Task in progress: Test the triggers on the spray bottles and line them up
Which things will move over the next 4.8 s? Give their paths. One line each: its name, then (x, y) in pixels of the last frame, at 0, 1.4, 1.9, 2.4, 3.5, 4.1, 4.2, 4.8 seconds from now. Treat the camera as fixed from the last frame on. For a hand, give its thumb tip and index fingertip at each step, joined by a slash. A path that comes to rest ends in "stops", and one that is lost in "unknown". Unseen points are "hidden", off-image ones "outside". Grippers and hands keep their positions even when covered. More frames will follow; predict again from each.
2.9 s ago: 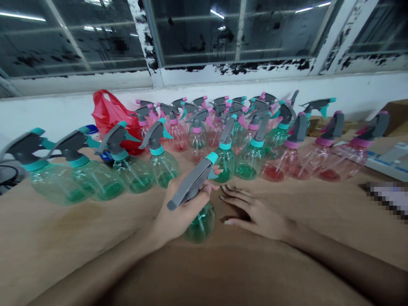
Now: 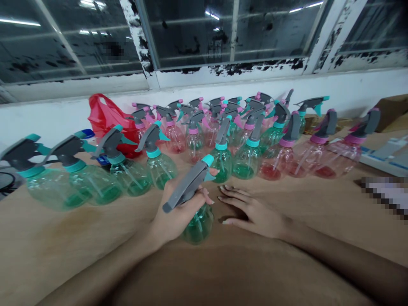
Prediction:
green spray bottle with grey and teal trigger: (194, 207) (193, 167) (192, 160) (189, 157) stops
green spray bottle with grey and teal trigger: (221, 154) (221, 154) (221, 154) (221, 154) (219, 154) (223, 185) (221, 197) (209, 215)
left hand: (204, 191)/(211, 202) (199, 147)/(199, 147) (200, 153)/(191, 136) (192, 248)/(193, 210) (226, 240)/(229, 215) (231, 181)/(217, 153) (242, 186)/(229, 150) (217, 197)/(229, 172)
right hand: (229, 225)/(218, 198) (207, 195)/(211, 173) unknown

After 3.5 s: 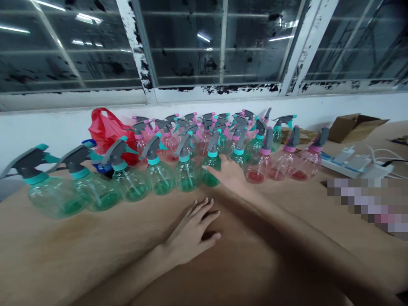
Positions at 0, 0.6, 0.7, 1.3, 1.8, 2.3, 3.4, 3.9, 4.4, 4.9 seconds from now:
green spray bottle with grey and teal trigger: (212, 162) (216, 187) (214, 196) (205, 210) (201, 203) stops
left hand: (219, 236)/(221, 215) (221, 182)/(210, 160) (230, 185)/(219, 158) (211, 195)/(220, 175) (212, 193)/(223, 175) (211, 193)/(223, 176) (207, 188)/(215, 178) (208, 187)/(216, 176) (208, 187)/(216, 180) (205, 189)/(214, 185)
right hand: (206, 166)/(218, 157) (209, 201)/(222, 186) (206, 215)/(219, 190) (225, 222)/(218, 193) (226, 218)/(219, 194) stops

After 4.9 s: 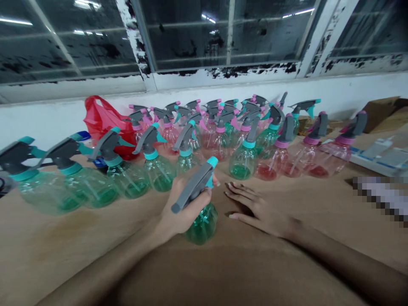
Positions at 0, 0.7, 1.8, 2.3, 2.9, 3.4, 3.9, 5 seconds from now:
left hand: (208, 190)/(219, 185) (210, 187)/(218, 178) (209, 189)/(218, 184) (209, 189)/(219, 177) (211, 191)/(220, 182) (208, 192)/(222, 180) stops

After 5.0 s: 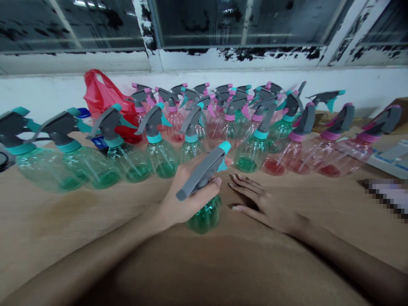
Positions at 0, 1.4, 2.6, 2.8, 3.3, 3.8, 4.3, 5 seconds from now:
green spray bottle with grey and teal trigger: (203, 195) (204, 193) (229, 161) (227, 151) (221, 144) (224, 140) stops
green spray bottle with grey and teal trigger: (256, 144) (256, 144) (256, 144) (256, 144) (256, 144) (256, 144) (254, 141) (235, 211)
left hand: (217, 180)/(230, 167) (215, 177)/(226, 165) (213, 194)/(211, 175) (192, 208)/(194, 198) (190, 209)/(193, 203) (229, 192)/(228, 187) (239, 185)/(238, 180) (263, 197)/(258, 164)
right hand: (238, 209)/(230, 184) (238, 213)/(231, 187) (224, 177)/(236, 158) (221, 166)/(235, 145) (217, 160)/(231, 139) (265, 150)/(273, 141) (247, 145)/(261, 135) (217, 235)/(235, 196)

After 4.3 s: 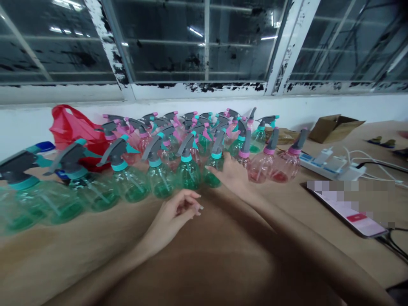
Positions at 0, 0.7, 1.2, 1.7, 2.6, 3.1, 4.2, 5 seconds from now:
green spray bottle with grey and teal trigger: (215, 162) (187, 232) (161, 234) (165, 225) stops
left hand: (198, 204)/(199, 199) (205, 215)/(203, 187) (173, 213)/(184, 204) (179, 208)/(197, 190) (180, 208)/(192, 186) (182, 205)/(191, 184) (179, 209)/(191, 191) (176, 210)/(189, 193)
right hand: (210, 166)/(222, 156) (170, 256)/(194, 215) (200, 238)/(198, 216) (203, 225)/(198, 204) unknown

